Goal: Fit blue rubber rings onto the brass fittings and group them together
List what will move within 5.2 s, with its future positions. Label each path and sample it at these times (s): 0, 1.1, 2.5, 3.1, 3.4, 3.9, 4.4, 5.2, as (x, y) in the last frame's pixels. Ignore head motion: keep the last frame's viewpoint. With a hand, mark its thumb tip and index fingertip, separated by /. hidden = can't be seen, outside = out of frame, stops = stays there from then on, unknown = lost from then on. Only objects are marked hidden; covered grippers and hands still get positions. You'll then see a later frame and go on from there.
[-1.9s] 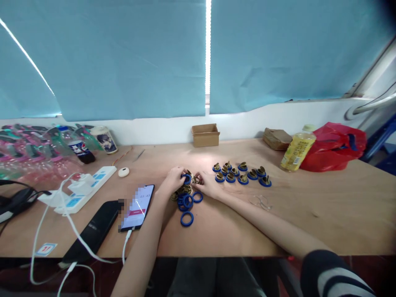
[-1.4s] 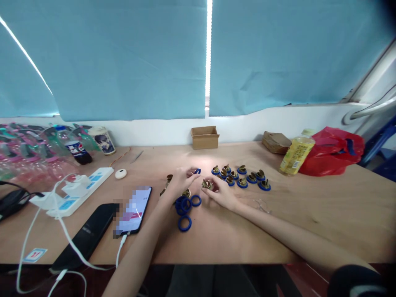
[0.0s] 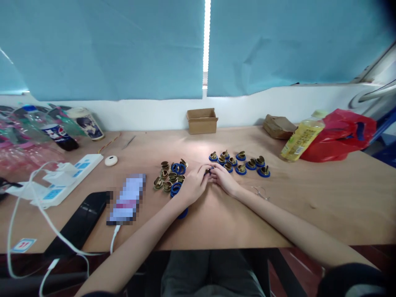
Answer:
left hand: (208, 175)/(214, 169) (204, 171)/(209, 163) (201, 172)/(205, 166) (201, 171)/(203, 165) (202, 168)/(202, 165) (202, 168)/(201, 166) (206, 172)/(206, 163) (204, 171)/(204, 162)

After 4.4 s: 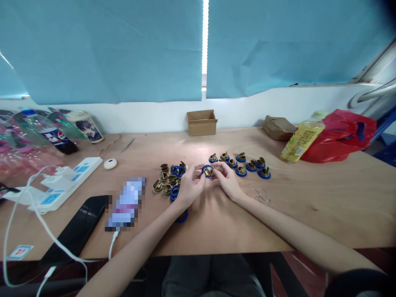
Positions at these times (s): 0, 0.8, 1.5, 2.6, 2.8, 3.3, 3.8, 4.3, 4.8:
blue rubber ring: (207, 171) (206, 170) (207, 170) (205, 169) (203, 169) (207, 173) (212, 227) (209, 251) (213, 261)
brass fitting: (208, 172) (207, 171) (207, 171) (205, 166) (203, 167) (207, 173) (214, 227) (210, 251) (214, 261)
left hand: (206, 175)/(206, 166) (204, 174)/(204, 164) (202, 172)/(204, 165) (207, 175)/(205, 166) (208, 175)/(203, 163) (212, 180)/(209, 163) (214, 237)/(215, 217) (214, 264)/(215, 244) (216, 275)/(215, 250)
right hand: (212, 170)/(212, 166) (210, 172)/(209, 167) (211, 172)/(208, 169) (215, 171)/(207, 168) (214, 174)/(205, 170) (231, 162)/(224, 160) (254, 196)/(252, 194) (249, 221)/(243, 207) (232, 259)/(221, 244)

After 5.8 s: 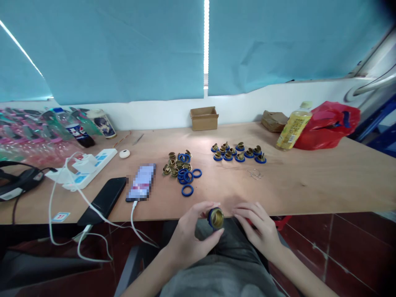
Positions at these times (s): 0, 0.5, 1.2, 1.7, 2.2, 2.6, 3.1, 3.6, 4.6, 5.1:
blue rubber ring: (214, 219) (219, 225) (222, 228) (221, 229) (220, 227) (222, 226) hidden hidden hidden (229, 224)
brass fitting: (217, 219) (221, 224) (222, 227) (222, 228) (223, 226) (225, 225) (224, 230) (224, 229) (224, 232) (227, 227)
thin wire retaining ring: (228, 211) (225, 222) hidden hidden hidden hidden hidden hidden hidden hidden
left hand: (217, 230)/(213, 207) (223, 234)/(224, 216) (226, 239)/(228, 221) (226, 236)/(229, 222) (224, 233)/(230, 218) (220, 233)/(230, 214) (215, 231)/(229, 223) (216, 230)/(230, 223) (222, 238)/(230, 223) (221, 235)/(230, 222)
right hand: (239, 216)/(233, 215) (232, 232)/(230, 235) (232, 231)/(234, 238) (229, 233)/(230, 236) (228, 233)/(230, 234) (228, 234)/(228, 235) (228, 241)/(222, 239) (230, 238)/(221, 238) (231, 231)/(226, 225) (230, 227)/(233, 227)

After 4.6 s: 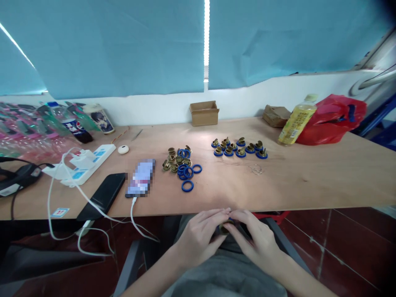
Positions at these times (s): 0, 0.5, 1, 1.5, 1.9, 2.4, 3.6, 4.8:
blue rubber ring: hidden (230, 219) (225, 225) (214, 208) (215, 209) (219, 217) (236, 180) (232, 159)
brass fitting: (224, 228) (227, 222) (227, 224) (215, 206) (210, 209) (216, 219) (238, 178) hidden
left hand: (223, 233)/(231, 218) (221, 230)/(231, 218) (228, 234)/(229, 210) (219, 218)/(212, 200) (217, 219)/(214, 201) (216, 226)/(220, 210) (210, 212)/(218, 197) (188, 182)/(193, 169)
right hand: (231, 227)/(227, 220) (230, 222)/(234, 223) (235, 218)/(235, 220) (234, 225)/(228, 218) (234, 223)/(229, 218) (227, 229)/(224, 219) (241, 178)/(239, 178) (232, 161)/(227, 156)

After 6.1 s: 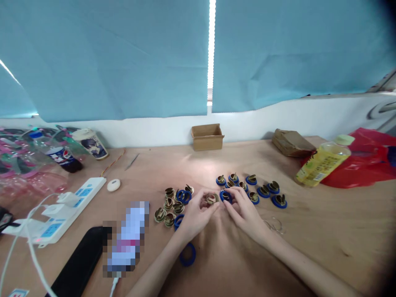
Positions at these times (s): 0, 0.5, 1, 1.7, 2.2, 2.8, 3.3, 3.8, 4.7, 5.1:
blue rubber ring: (226, 196) (219, 207) (221, 205) (220, 202) (221, 205) (224, 205) (223, 210) (217, 205) (223, 213) (224, 213)
brass fitting: (210, 200) (220, 207) (221, 206) (220, 203) (222, 205) (225, 206) (223, 211) (217, 201) (223, 210) (225, 212)
left hand: (217, 203)/(216, 196) (219, 215)/(219, 198) (219, 206)/(219, 196) (220, 205)/(218, 197) (225, 211)/(221, 200) (221, 206)/(224, 200) (219, 207)/(224, 203) (221, 206)/(220, 197) (230, 220)/(226, 207) (230, 221)/(227, 208)
right hand: (228, 202)/(224, 193) (221, 215)/(218, 199) (222, 215)/(218, 196) (225, 205)/(218, 196) (227, 208)/(219, 200) (229, 201)/(223, 201) (227, 205)/(225, 209) (228, 210)/(219, 206) (269, 227)/(265, 220) (267, 227)/(266, 224)

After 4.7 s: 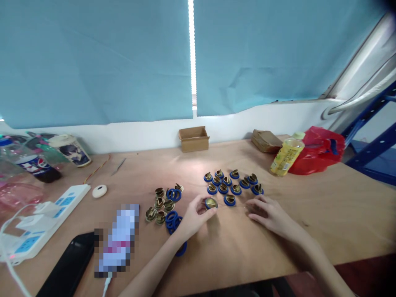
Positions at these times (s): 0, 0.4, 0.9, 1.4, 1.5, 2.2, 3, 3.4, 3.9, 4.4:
blue rubber ring: (210, 205) (211, 205) (210, 204) (206, 200) (206, 200) (205, 203) (209, 214) (205, 209) (202, 205) (202, 202)
brass fitting: (210, 202) (212, 203) (211, 202) (206, 198) (206, 199) (204, 203) (205, 213) (203, 208) (198, 204) (203, 201)
thin wire retaining ring: hidden hidden (238, 211) (214, 192) (212, 195) (208, 201) (208, 201) (208, 201) (207, 199) (211, 197)
left hand: (216, 210)/(213, 200) (217, 211)/(214, 200) (216, 211)/(212, 199) (212, 206)/(207, 194) (211, 206)/(208, 194) (213, 208)/(209, 196) (213, 206)/(216, 214) (207, 199)/(208, 210) (205, 197)/(208, 203) (209, 207)/(204, 194)
right hand: (250, 213)/(246, 208) (249, 213)/(248, 211) (241, 208)/(237, 213) (213, 185)/(209, 186) (211, 188)/(207, 191) (212, 200)/(205, 200) (210, 198)/(203, 200) (209, 194)/(209, 203) (210, 194)/(208, 198) (213, 190)/(214, 197)

